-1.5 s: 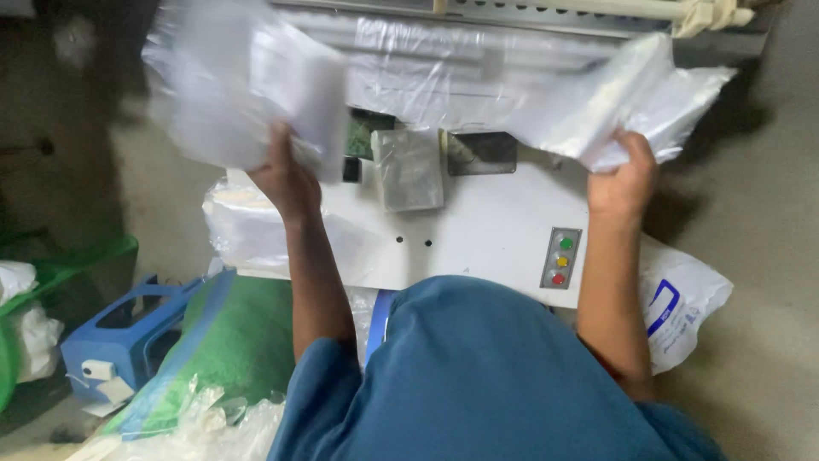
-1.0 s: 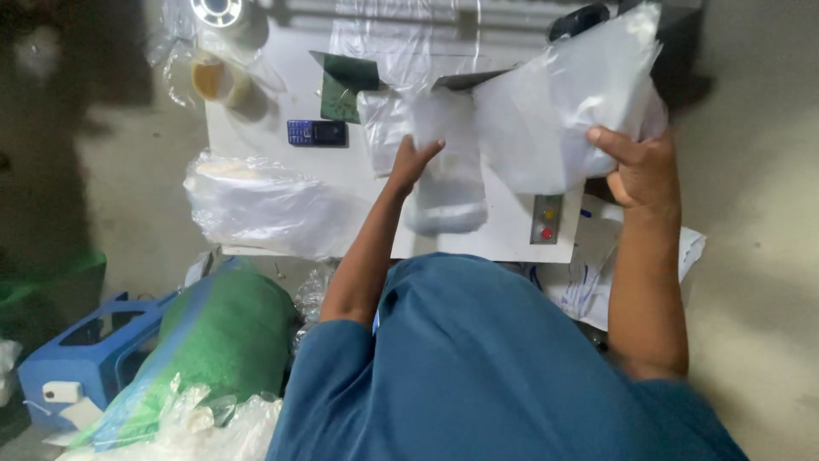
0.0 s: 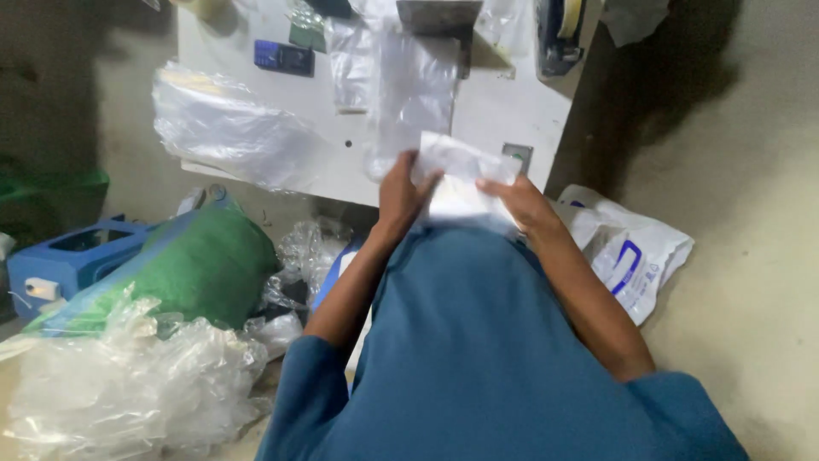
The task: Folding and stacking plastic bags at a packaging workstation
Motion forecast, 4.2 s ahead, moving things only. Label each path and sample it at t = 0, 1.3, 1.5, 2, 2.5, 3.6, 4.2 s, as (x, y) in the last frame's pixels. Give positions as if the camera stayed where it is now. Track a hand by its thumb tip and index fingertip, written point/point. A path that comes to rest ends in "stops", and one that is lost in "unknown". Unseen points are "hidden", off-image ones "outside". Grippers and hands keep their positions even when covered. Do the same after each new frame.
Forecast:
bundle of translucent plastic bags: (467, 183) (436, 118) (442, 108) (427, 115) (410, 121) (388, 145) hidden
clear plastic wrapper bag: hidden (240, 140) (241, 133) (242, 126) (369, 138) (388, 145) hidden
left hand: (446, 177)/(418, 164) (294, 156)/(296, 164) (300, 147)/(294, 154) (288, 129)/(289, 136) (345, 108)/(357, 133) (439, 149)/(444, 145) (417, 105)/(409, 108)
right hand: (480, 185)/(483, 167) (421, 140)/(437, 120) (426, 132)/(444, 113) (411, 133)/(428, 118) (401, 137)/(416, 121) (435, 147)/(425, 148) (450, 90)/(460, 102)

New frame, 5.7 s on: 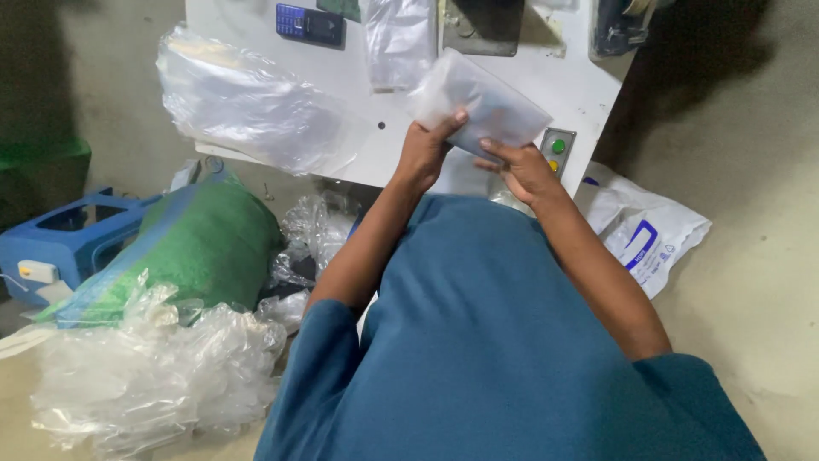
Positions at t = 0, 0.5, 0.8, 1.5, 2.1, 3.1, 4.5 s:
bundle of translucent plastic bags: hidden (447, 128) (459, 134) (438, 132) (479, 139) (466, 147) (519, 164)
bundle of translucent plastic bags: (481, 108) (534, 82) (466, 118) (442, 123) (486, 118) (472, 126) hidden
clear plastic wrapper bag: hidden hidden hidden hidden (277, 122) (319, 121) (460, 130)
left hand: (470, 110)/(460, 102) (439, 158)/(441, 151) (440, 141)/(429, 112) (438, 145)/(436, 113) (350, 140)/(338, 144) (355, 101)/(355, 112) (509, 141)/(509, 139)
right hand: (480, 140)/(491, 117) (521, 120)/(539, 107) (468, 149)/(474, 137) (433, 128)/(461, 115) (509, 135)/(525, 116) (493, 137)/(504, 119) (534, 162)/(532, 153)

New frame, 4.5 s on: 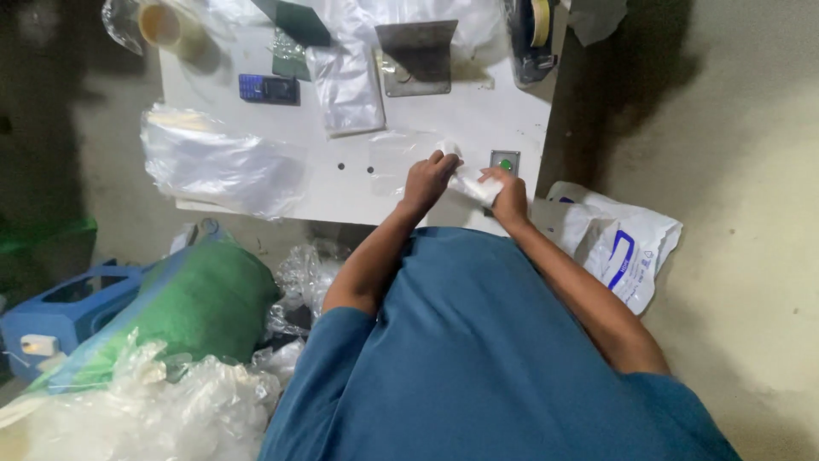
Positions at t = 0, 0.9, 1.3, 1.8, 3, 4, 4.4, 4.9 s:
bundle of translucent plastic bags: (473, 184) (451, 179) (440, 157) (447, 190) (434, 156) (471, 137) (447, 185) (348, 90)
clear plastic wrapper bag: (412, 160) (448, 184) (437, 171) (445, 198) (434, 156) (471, 137) (447, 185) (348, 90)
left hand: (459, 164)/(459, 162) (433, 186)/(443, 163) (431, 165)/(437, 134) (439, 181)/(434, 172) (423, 146)/(417, 147) (453, 146)/(446, 142) (425, 167)/(412, 156) (324, 91)/(317, 88)
right hand: (487, 181)/(484, 174) (467, 168)/(483, 165) (445, 161)/(449, 130) (444, 192)/(464, 142) (541, 74)/(553, 72) (463, 141)/(479, 154) (448, 187)/(466, 187) (371, 104)/(387, 99)

